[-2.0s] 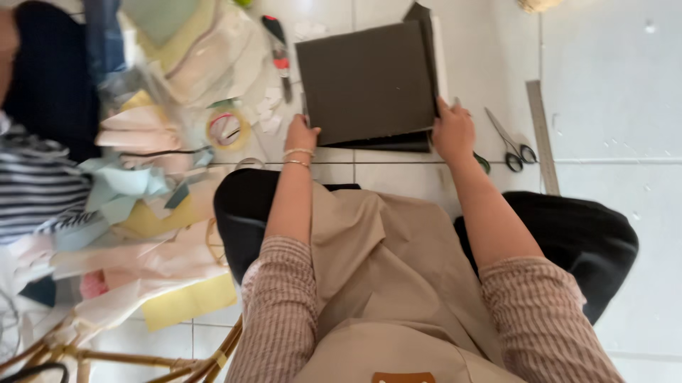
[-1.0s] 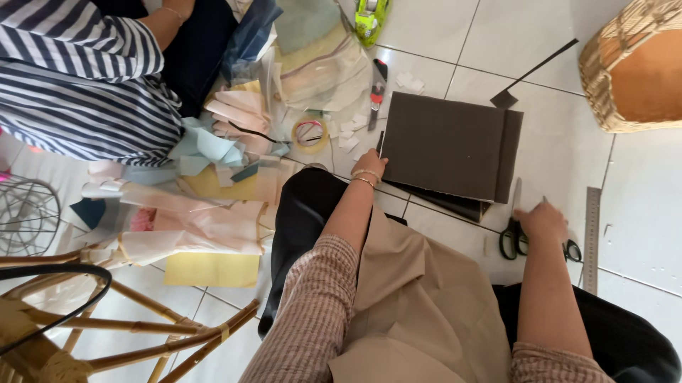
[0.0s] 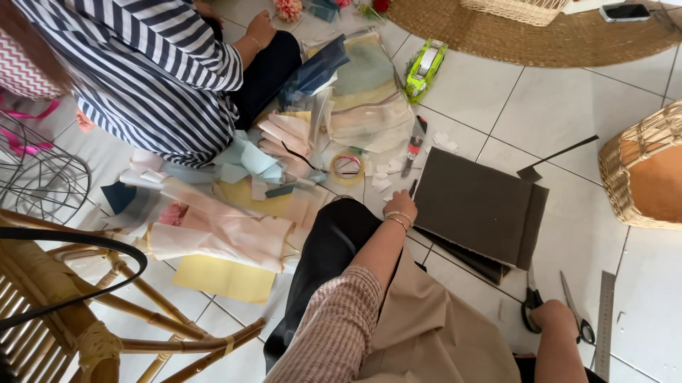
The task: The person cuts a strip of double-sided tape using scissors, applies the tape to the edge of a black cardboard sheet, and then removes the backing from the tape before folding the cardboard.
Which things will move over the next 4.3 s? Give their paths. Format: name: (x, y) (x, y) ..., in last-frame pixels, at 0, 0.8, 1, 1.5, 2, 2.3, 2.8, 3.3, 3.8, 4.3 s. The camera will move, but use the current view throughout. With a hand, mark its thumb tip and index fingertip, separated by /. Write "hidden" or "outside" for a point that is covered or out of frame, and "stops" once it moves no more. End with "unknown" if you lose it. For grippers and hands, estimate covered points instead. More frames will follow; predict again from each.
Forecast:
black cardboard sheet: (478, 209) (478, 209) (478, 209) (482, 201) (467, 197) (462, 195) (458, 197) (462, 196) stops
large black and green scissors: (532, 298) (637, 294) (667, 301) outside outside outside outside (663, 270) (666, 286) (658, 302)
thin roll of white double-sided tape: (343, 199) (343, 199) (343, 199) (343, 199) (343, 199) (343, 199) (343, 199) (343, 199) (357, 198) (372, 196)
left hand: (412, 203)/(406, 199) (403, 190)/(395, 179) (386, 172)/(380, 164) (503, 267)/(518, 256) (518, 268)/(519, 248) (513, 265)/(507, 247) (502, 259)/(502, 243) (493, 236)/(496, 212) (372, 203)/(363, 192) (385, 207)/(383, 202)
right hand: (538, 316)/(544, 321) (620, 312)/(654, 330) (640, 318)/(652, 343) (660, 282)/(659, 303) (679, 285)/(666, 307) (678, 282)/(665, 305) (613, 278)/(623, 291) (610, 278)/(620, 288) (637, 284)/(648, 298) (642, 297)/(651, 306)

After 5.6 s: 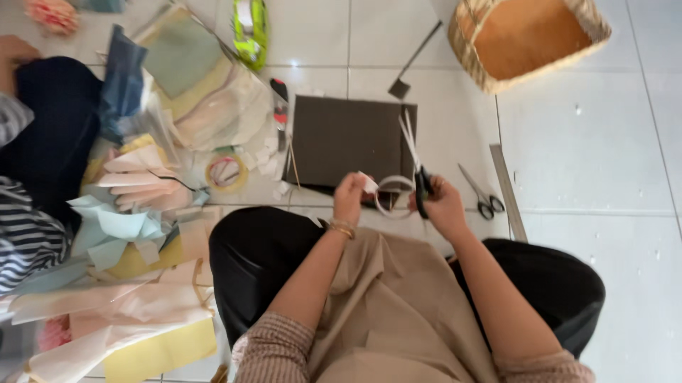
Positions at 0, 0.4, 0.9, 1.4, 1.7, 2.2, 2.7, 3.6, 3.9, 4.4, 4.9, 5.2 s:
large black and green scissors: (418, 170) (447, 167) (455, 163) (439, 176) (403, 203) (398, 232) (379, 269) (379, 277) (375, 284) (370, 281) (362, 279) (359, 274)
thin roll of white double-sided tape: (395, 197) (411, 179) (419, 180) (400, 197) (373, 218) (320, 279) (315, 289) (316, 312) (314, 313) (314, 302) (313, 295) (310, 291)
left hand: (364, 176)/(370, 181) (334, 170)/(339, 170) (126, 162)/(56, 167) (374, 232)/(349, 179) (391, 246)/(375, 196) (340, 310)/(329, 251) (338, 326)/(315, 237) (337, 333)/(323, 255) (334, 342)/(326, 271) (331, 308)/(326, 265) (326, 316)/(318, 249) (315, 273)/(312, 237)
right hand: (403, 201)/(423, 194) (422, 186)/(439, 181) (432, 188)/(445, 184) (413, 203)/(423, 197) (383, 228)/(388, 225) (404, 269)/(408, 256) (395, 300)/(407, 275) (393, 296)/(404, 284) (392, 301)/(397, 290) (389, 302)/(401, 291) (377, 303)/(395, 286) (369, 298)/(387, 279)

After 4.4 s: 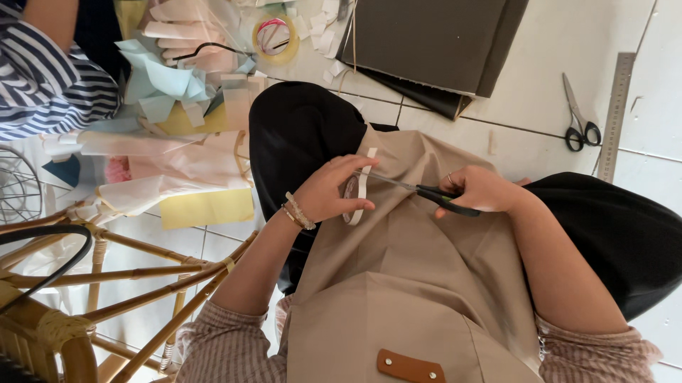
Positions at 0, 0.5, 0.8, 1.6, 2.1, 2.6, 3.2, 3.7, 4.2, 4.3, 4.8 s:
large black and green scissors: (420, 190) (412, 187) (410, 180) (414, 185) (402, 194) (472, 142) (409, 195) (386, 193) (375, 192) (396, 177) (434, 166)
thin roll of white double-sided tape: (355, 199) (355, 191) (354, 186) (353, 185) (340, 184) (366, 150) (376, 188) (354, 206) (366, 209) (368, 202) (350, 183)
left hand: (373, 208)/(377, 162) (367, 214)/(372, 142) (364, 168)/(369, 126) (339, 170)/(374, 129) (334, 166)/(378, 133) (335, 164)/(368, 123) (332, 149)/(308, 82) (301, 127)/(236, 57) (319, 146)/(299, 82) (309, 142)/(305, 85) (309, 155)/(337, 126)
right hand: (436, 216)/(451, 208) (423, 214)/(448, 202) (415, 207)/(440, 193) (420, 216)/(444, 201) (414, 229)/(435, 204) (464, 190)/(474, 162) (381, 222)/(397, 208) (365, 232)/(376, 218) (366, 229)/(376, 205) (389, 213)/(393, 188) (452, 206)/(486, 174)

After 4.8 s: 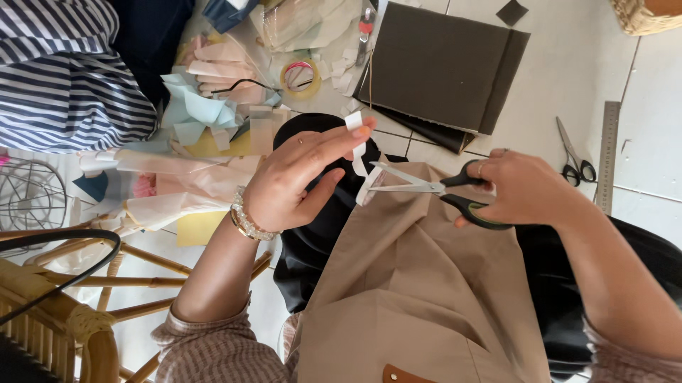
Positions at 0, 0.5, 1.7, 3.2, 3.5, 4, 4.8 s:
large black and green scissors: (439, 187) (409, 188) (523, 198) (509, 194) (549, 186) (616, 158) (597, 134)
thin roll of white double-sided tape: (369, 185) (348, 180) (489, 199) (505, 222) (557, 194) (580, 144) (543, 122)
strip of white double-sided tape: hidden hidden hidden hidden hidden outside (491, 113)
left hand: (334, 163)/(362, 135) (338, 158)/(381, 145) (483, 147)/(542, 117) (513, 153)/(587, 123) (573, 137)/(659, 108) (645, 64)/outside (468, 136)/(487, 78)
right hand: (456, 223)/(486, 196) (426, 218)/(456, 191) (520, 248)/(548, 205) (518, 239)/(549, 198) (545, 224)/(571, 201) (609, 177)/(619, 194) (489, 128)/(486, 123)

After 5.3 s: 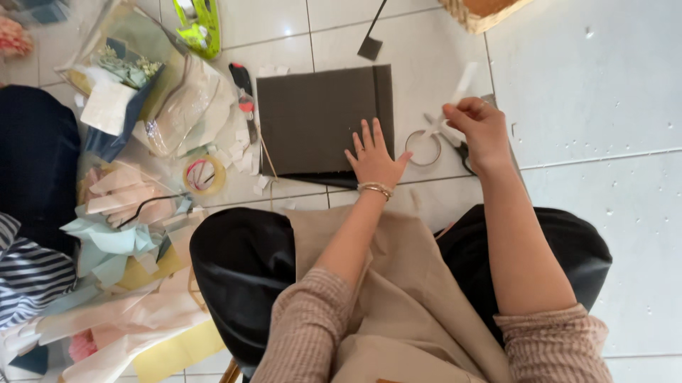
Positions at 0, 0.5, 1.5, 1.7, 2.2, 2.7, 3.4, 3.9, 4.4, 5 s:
black cardboard sheet: (325, 120) (329, 131) (327, 133) stops
strip of white double-sided tape: (451, 102) (471, 101) (408, 139) (394, 145) (391, 143) (386, 151) stops
left hand: (410, 155)/(374, 120) (382, 180)/(375, 155) (372, 177)/(370, 178) (371, 175)/(377, 177) (371, 178)/(377, 177) (372, 176)/(377, 177) (371, 177)/(377, 177) (371, 178)/(377, 177) (378, 182)/(378, 177) (381, 184)/(378, 177)
right hand: (444, 106)/(452, 109) (456, 109)/(466, 106) (406, 146)/(412, 140) (393, 148)/(401, 142) (394, 138)/(401, 133) (384, 154)/(390, 150) (389, 149)/(396, 144) (390, 141)/(396, 136) stops

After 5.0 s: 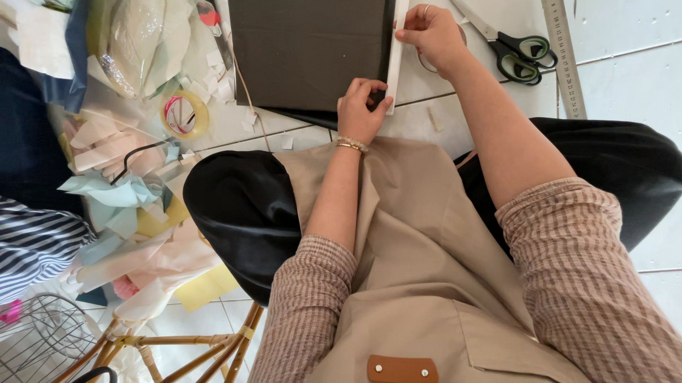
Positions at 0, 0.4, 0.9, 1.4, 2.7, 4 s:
left hand: (391, 100)/(386, 91) (389, 100)/(383, 105) (391, 99)/(384, 104) (392, 106)/(386, 106) (375, 100)/(383, 90) (389, 98)/(381, 90)

